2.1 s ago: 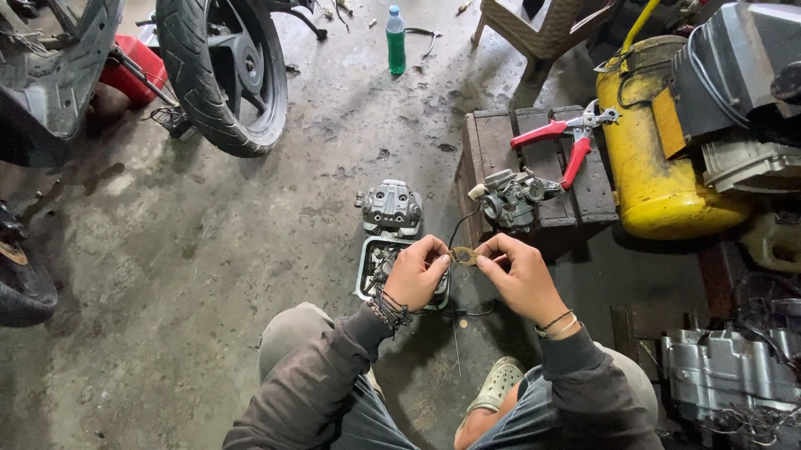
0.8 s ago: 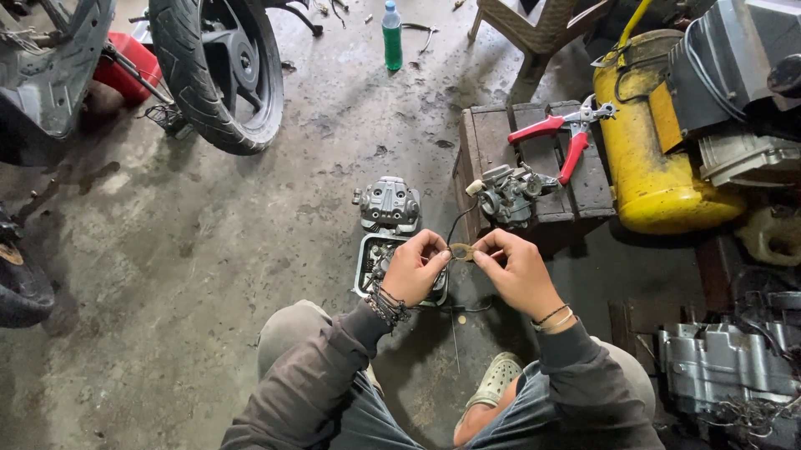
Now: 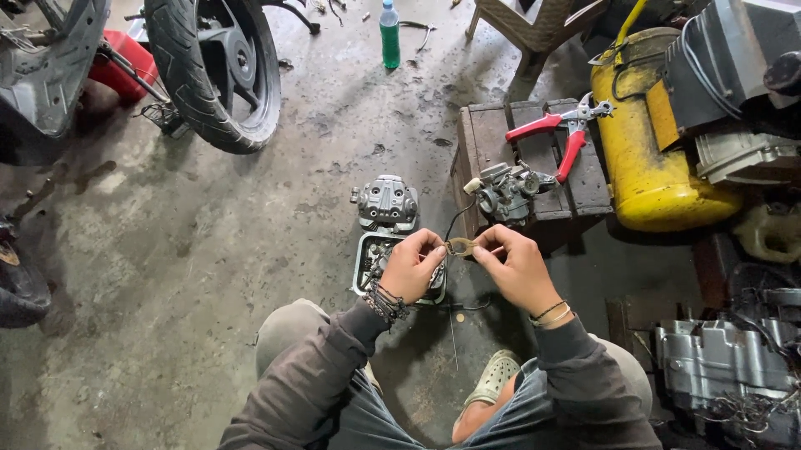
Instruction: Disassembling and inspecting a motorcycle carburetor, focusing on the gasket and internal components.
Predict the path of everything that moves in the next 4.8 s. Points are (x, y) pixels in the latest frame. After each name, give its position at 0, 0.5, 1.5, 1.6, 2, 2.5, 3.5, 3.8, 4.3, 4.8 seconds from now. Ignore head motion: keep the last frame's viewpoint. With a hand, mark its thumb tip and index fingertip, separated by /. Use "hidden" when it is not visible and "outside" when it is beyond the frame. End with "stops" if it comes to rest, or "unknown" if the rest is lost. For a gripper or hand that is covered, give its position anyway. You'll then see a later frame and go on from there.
small tan carburetor gasket: (459, 246) (459, 244) (460, 240) (460, 241) (455, 239) (452, 253) (371, 183) (386, 190) (439, 231) (451, 238)
left hand: (443, 250)/(442, 252) (442, 247)/(441, 248) (434, 233)/(444, 246) (437, 236)/(443, 244) (434, 239)/(436, 242) (448, 251)/(447, 252) (363, 183)/(363, 188) (377, 186)/(379, 192) (431, 229)/(433, 231) (443, 240)/(445, 239)
right hand: (476, 251)/(478, 251) (475, 247)/(476, 246) (482, 237)/(479, 239) (481, 238)/(478, 240) (490, 234)/(479, 240) (461, 257)/(468, 260) (527, 210)/(555, 185) (520, 207)/(544, 182) (471, 248)/(484, 249) (461, 245)/(465, 239)

